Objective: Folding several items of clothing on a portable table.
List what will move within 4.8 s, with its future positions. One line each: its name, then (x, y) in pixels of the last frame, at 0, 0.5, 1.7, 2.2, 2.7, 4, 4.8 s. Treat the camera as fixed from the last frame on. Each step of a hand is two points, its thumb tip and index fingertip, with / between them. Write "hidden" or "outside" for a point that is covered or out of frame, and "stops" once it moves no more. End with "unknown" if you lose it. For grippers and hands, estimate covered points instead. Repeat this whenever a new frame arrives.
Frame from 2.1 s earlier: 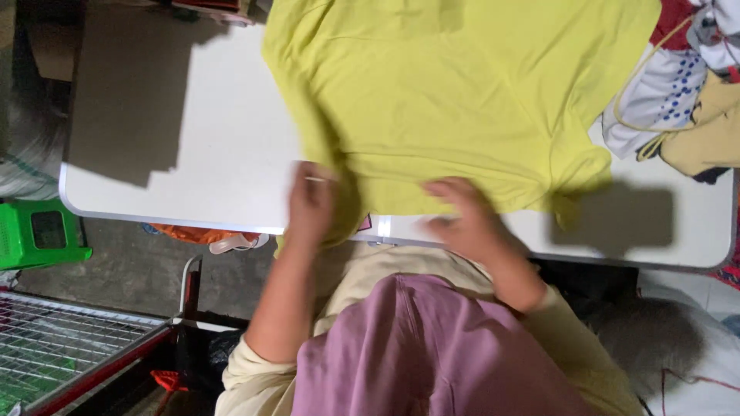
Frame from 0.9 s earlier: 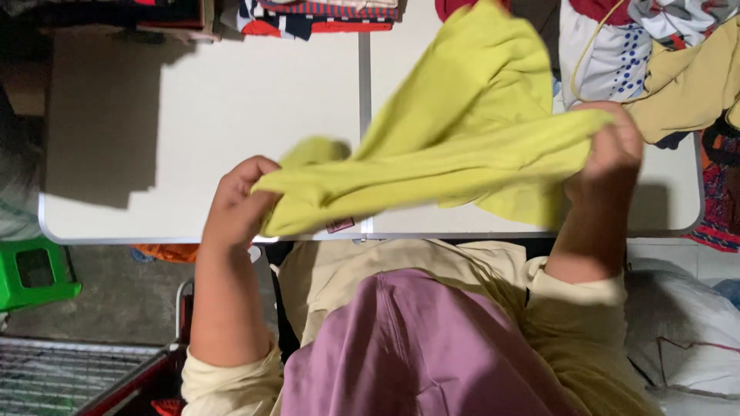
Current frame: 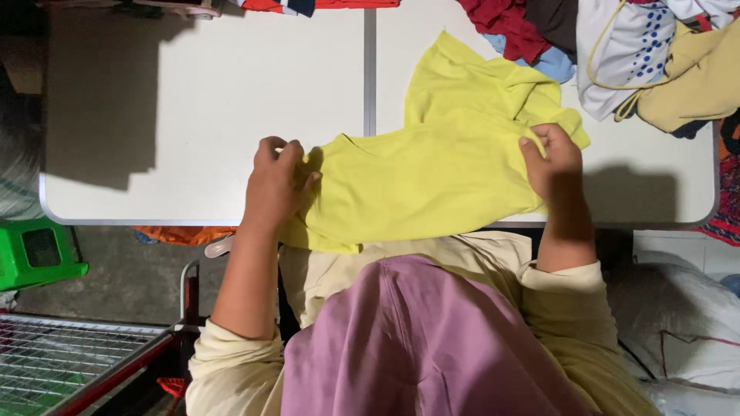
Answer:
yellow-green T-shirt: (434, 162) (430, 169) (400, 164) (622, 30) (375, 85) (369, 139) (392, 79)
left hand: (316, 175)/(298, 152) (290, 163)/(288, 158) (78, 127)/(79, 118) unknown
right hand: (522, 139)/(528, 133) (522, 139)/(529, 136) (484, 284)/(470, 271) (676, 79)/(673, 55) (346, 275)/(322, 219) (479, 110)/(488, 92) (524, 119)/(557, 89)

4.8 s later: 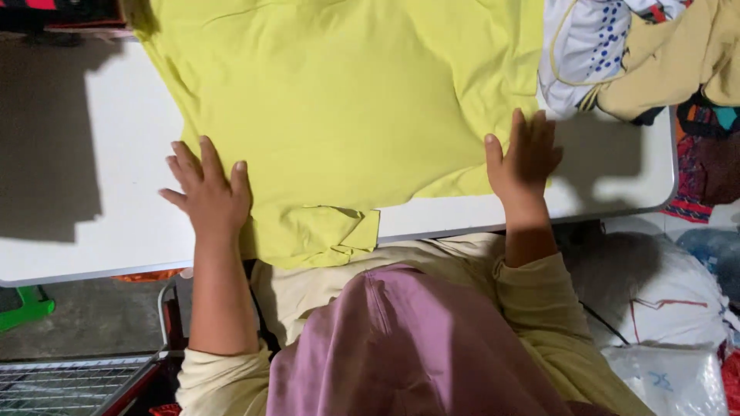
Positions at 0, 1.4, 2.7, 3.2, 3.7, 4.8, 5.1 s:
yellow-green T-shirt: (353, 116) (358, 176) (335, 155) (339, 158) (346, 141) (339, 126) (335, 133)
left hand: (240, 165)/(202, 140) (211, 329)/(225, 305) (207, 202)/(169, 191) (227, 147)/(190, 127) (189, 102)/(161, 76) (374, 190)/(362, 145) (458, 188)/(462, 143)
right hand: (486, 142)/(514, 113) (545, 246)/(546, 236) (510, 132)/(515, 116) (505, 83)/(506, 66) (533, 35)/(548, 22) (501, 181)/(528, 146) (512, 175)/(524, 170)

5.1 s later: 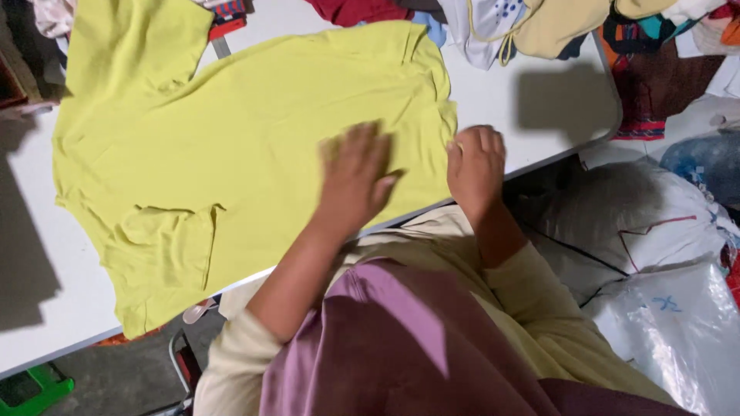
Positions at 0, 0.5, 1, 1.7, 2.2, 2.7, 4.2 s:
yellow-green T-shirt: (260, 156) (259, 170) (249, 191) (259, 200) (251, 207) (244, 209) (241, 201)
left hand: (395, 178)/(385, 133) (387, 192)/(371, 150) (149, 319)/(124, 313) (173, 314)/(143, 315) (144, 316)/(133, 318) (122, 295)/(109, 300) (134, 253)/(103, 238)
right hand: (450, 150)/(459, 142) (405, 173)/(410, 134) (359, 181)/(353, 154) (218, 173)/(222, 174) (216, 178)/(215, 174) (210, 155)/(210, 146) (221, 210)/(212, 204)

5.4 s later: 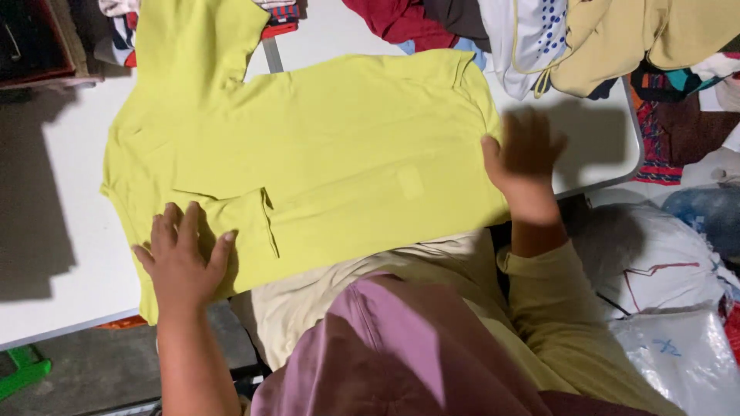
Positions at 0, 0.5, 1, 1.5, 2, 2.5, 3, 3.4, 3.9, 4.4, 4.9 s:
yellow-green T-shirt: (312, 162) (317, 167) (317, 178) (308, 211) (310, 198) (315, 180) (315, 188) (294, 199) (284, 192) (300, 195) (297, 196)
left hand: (227, 235)/(190, 203) (154, 116)/(126, 97) (126, 114)/(115, 110) (142, 284)/(136, 274) (189, 195)/(153, 173) (186, 228)/(152, 209) (152, 219)/(130, 213) (141, 241)/(114, 227) (201, 302)/(203, 286) (183, 268)/(152, 252) (200, 282)/(159, 267)
right hand: (488, 143)/(514, 115) (468, 48)/(463, 32) (506, 56)/(487, 52) (486, 170)/(480, 168) (450, 122)/(485, 90) (424, 120)/(439, 79) (196, 157)/(206, 148) (187, 174)/(186, 164) (275, 229)/(261, 227) (241, 187)/(228, 151) (252, 217)/(239, 190)

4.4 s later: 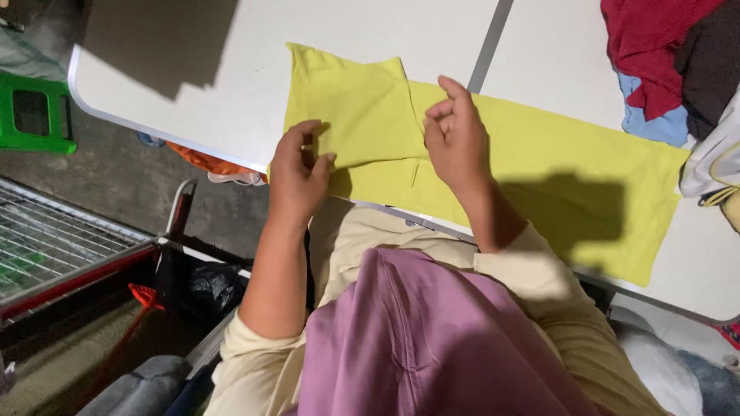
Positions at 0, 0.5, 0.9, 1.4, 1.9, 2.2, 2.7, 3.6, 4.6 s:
yellow-green T-shirt: (480, 162) (482, 162) (483, 167) (487, 168) (496, 167) (501, 165) (461, 159) (597, 198) (472, 160)
left hand: (331, 158)/(320, 127) (346, 179)/(323, 145) (394, 136)/(379, 93) (408, 138)/(391, 98) (517, 200)/(526, 155) (559, 217)/(568, 169) (533, 221)/(563, 187) (512, 198)/(517, 157) (426, 127)/(409, 84)
right hand: (428, 121)/(443, 82) (423, 154)/(429, 122) (419, 143)/(433, 101) (645, 231)/(691, 230) (659, 220)/(647, 204) (629, 214)/(646, 172) (573, 193)/(608, 165) outside/(738, 210) (512, 169)/(547, 136)

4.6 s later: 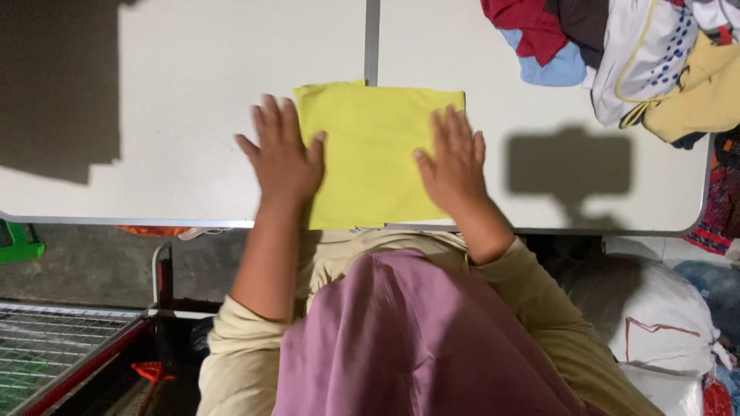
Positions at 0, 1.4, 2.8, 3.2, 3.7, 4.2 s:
yellow-green T-shirt: (376, 156) (395, 139) outside outside stops
left hand: (319, 139)/(287, 104) (343, 179)/(330, 147) outside (325, 130)/(321, 107) (426, 221)/(425, 189) (429, 211)/(428, 178)
right hand: (417, 153)/(438, 112) (461, 177)/(456, 154) outside (427, 96)/(429, 76) (572, 112)/(579, 103) (546, 39)/(558, 21)

